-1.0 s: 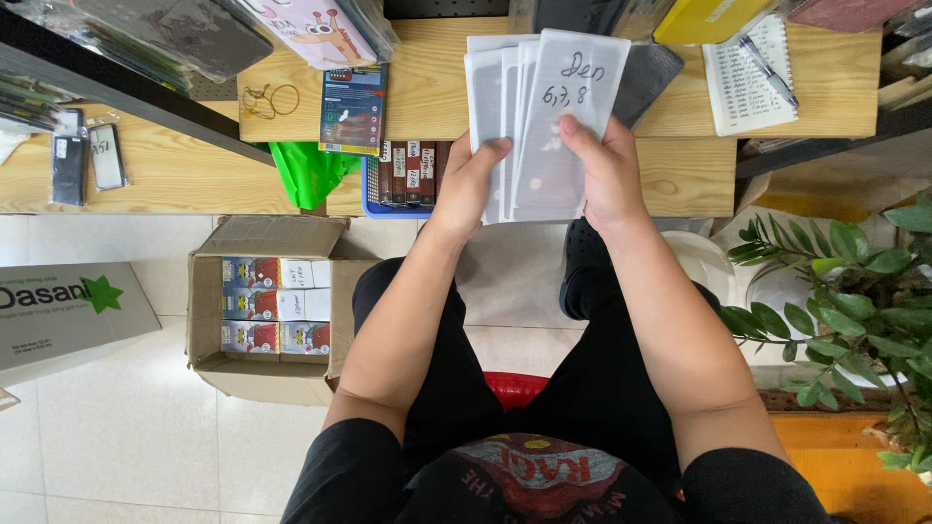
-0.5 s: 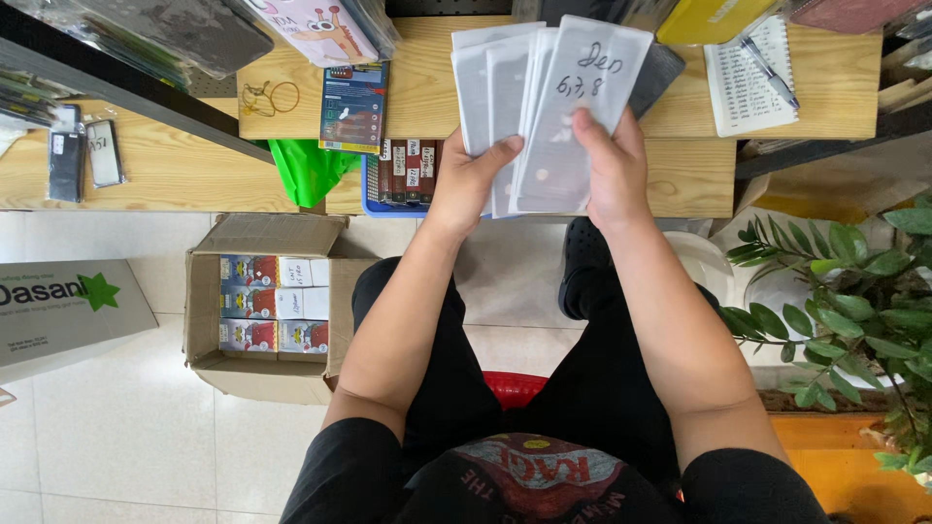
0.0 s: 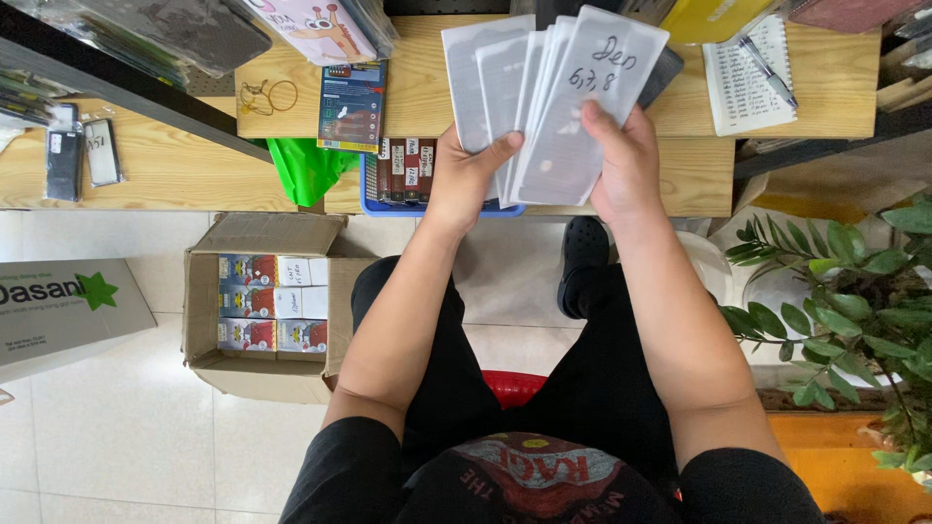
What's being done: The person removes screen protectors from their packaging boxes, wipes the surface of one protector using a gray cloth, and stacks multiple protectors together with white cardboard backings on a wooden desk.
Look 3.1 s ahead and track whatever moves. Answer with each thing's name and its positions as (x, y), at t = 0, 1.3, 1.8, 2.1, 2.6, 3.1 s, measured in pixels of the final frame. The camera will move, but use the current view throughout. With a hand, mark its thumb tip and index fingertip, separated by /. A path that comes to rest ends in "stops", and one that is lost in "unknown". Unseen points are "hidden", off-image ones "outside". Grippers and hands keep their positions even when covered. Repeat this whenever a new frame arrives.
stack of white screen protector sleeves: (550, 106) (531, 94) (527, 103) (487, 182) (372, 391) (476, 419)
left hand: (518, 135)/(513, 114) (535, 111)/(510, 65) (548, 134)/(491, 73) (533, 214)/(450, 156) (434, 376)/(338, 363) (531, 485)/(469, 441)
right hand: (586, 109)/(586, 84) (536, 111)/(547, 76) (530, 127)/(540, 100) (489, 231)/(511, 203) (528, 360)/(531, 337) (487, 405)/(487, 383)

